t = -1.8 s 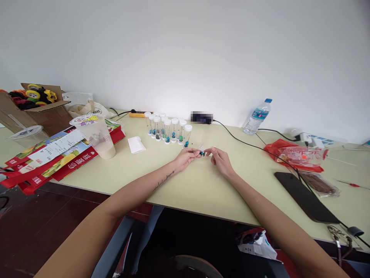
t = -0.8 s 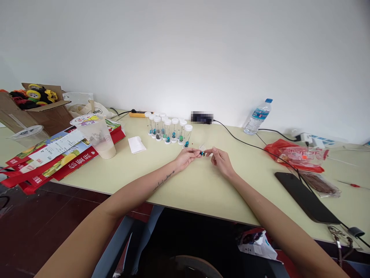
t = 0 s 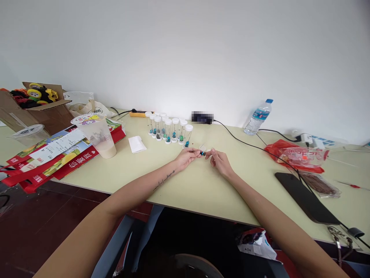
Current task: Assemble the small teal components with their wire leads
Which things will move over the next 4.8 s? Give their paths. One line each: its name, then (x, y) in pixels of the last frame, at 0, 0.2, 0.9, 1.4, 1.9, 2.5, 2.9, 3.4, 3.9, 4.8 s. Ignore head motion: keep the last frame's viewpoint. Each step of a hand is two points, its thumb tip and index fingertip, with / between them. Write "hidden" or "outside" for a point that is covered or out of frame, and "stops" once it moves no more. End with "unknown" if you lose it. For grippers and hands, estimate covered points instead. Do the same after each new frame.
right hand: (214, 149)/(204, 154) (214, 149)/(204, 154) (214, 149)/(204, 153) (214, 149)/(204, 154) (214, 149)/(204, 154) (205, 155)/(204, 157) (208, 152)/(206, 161) (210, 151)/(206, 156) (212, 150)/(204, 155) (214, 149)/(204, 153)

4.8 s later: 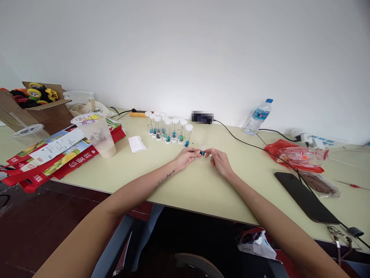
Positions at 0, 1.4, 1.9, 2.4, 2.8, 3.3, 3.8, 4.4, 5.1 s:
teal component with wire lead: (202, 153) (203, 153) (203, 155) (207, 159) (207, 161) (222, 145) (228, 136) (220, 138) (222, 136)
left hand: (200, 152)/(201, 151) (203, 153)/(204, 151) (204, 151)/(204, 152) (207, 163)/(209, 166) (206, 152)/(208, 149) (211, 149)/(207, 138) (210, 148)/(211, 140) (209, 147)/(208, 140) (207, 148)/(206, 143)
right hand: (213, 149)/(204, 153) (207, 154)/(205, 159) (205, 154)/(204, 157) (216, 146)/(211, 152) (212, 154)/(208, 157) (241, 134)/(235, 136) (250, 134)/(245, 132) (238, 137)/(234, 135) (244, 136)/(240, 133)

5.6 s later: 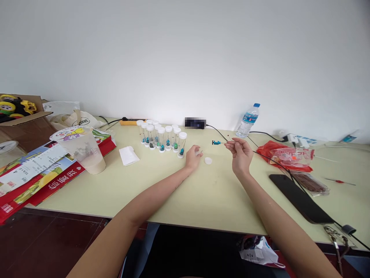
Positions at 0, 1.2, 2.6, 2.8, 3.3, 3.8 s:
teal component with wire lead: (217, 143) (210, 148) (215, 150) (215, 151) (215, 151) (210, 150)
left hand: (201, 154)/(200, 148) (200, 154)/(200, 147) (209, 158)/(209, 151) (210, 159)/(210, 152) (210, 160)/(211, 154) (209, 157)/(209, 149)
right hand: (239, 142)/(234, 139) (227, 146)/(222, 142) (231, 143)/(231, 140) (230, 143)/(229, 140) (231, 144)/(228, 142) (228, 145)/(223, 142)

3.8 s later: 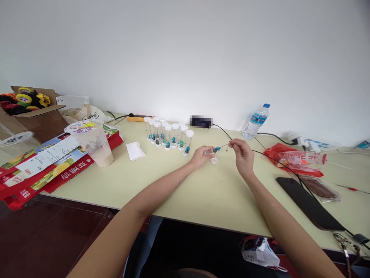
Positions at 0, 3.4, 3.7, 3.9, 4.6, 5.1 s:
teal component with wire lead: (217, 150) (203, 151) (203, 151) (203, 150) (205, 153) (205, 153)
white tube cap: (214, 161) (214, 161) (214, 161) (214, 161) (230, 149) (228, 149)
left hand: (215, 156)/(216, 148) (211, 154)/(209, 147) (210, 153)/(208, 148) (210, 152)/(207, 148) (210, 155)/(211, 147) (211, 156)/(213, 148)

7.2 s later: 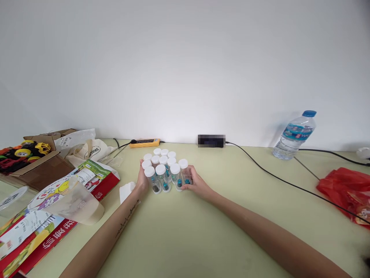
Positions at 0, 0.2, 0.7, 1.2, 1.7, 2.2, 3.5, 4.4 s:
clear plastic tube: (186, 175) (187, 175) (187, 175) (190, 174) (197, 200) (176, 190) (188, 217) (179, 218)
white tube cap: (183, 164) (187, 164) (187, 164) (190, 165) (199, 188) hidden (211, 175) (250, 150)
left hand: (142, 160)/(153, 160) (130, 163)/(140, 159) (179, 183)/(181, 169) (194, 169)/(191, 164) (210, 200)/(205, 191) (182, 191)/(173, 177) (202, 219)/(191, 198) (194, 206)/(188, 191)
right hand: (182, 187)/(183, 169) (189, 190)/(193, 167) (274, 246)/(269, 218) (290, 234)/(292, 211) (195, 193)/(203, 192) (172, 177)/(180, 166) (203, 178)/(201, 186) (191, 195)/(190, 197)

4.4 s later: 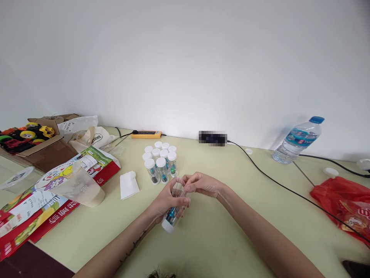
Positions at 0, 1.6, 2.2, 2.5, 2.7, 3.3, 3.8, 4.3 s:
clear plastic tube: (174, 208) (179, 211) (170, 187) (164, 188) (165, 189) (193, 176) (254, 157) (286, 173)
teal component with wire lead: hidden hidden hidden (183, 185) (191, 184) stops
left hand: (189, 200)/(185, 185) (192, 208)/(185, 197) (172, 189)/(180, 180) (166, 194)/(177, 181) (176, 190)/(180, 185) (192, 183)/(188, 177) (176, 167)/(174, 157) (172, 174)/(167, 169)
right hand: (188, 190)/(186, 191) (190, 196)/(184, 197) (187, 194)/(183, 191) (198, 180)/(199, 181) (203, 174)/(205, 176) (191, 176)/(186, 165) (251, 151)/(259, 150) (181, 167)/(179, 157)

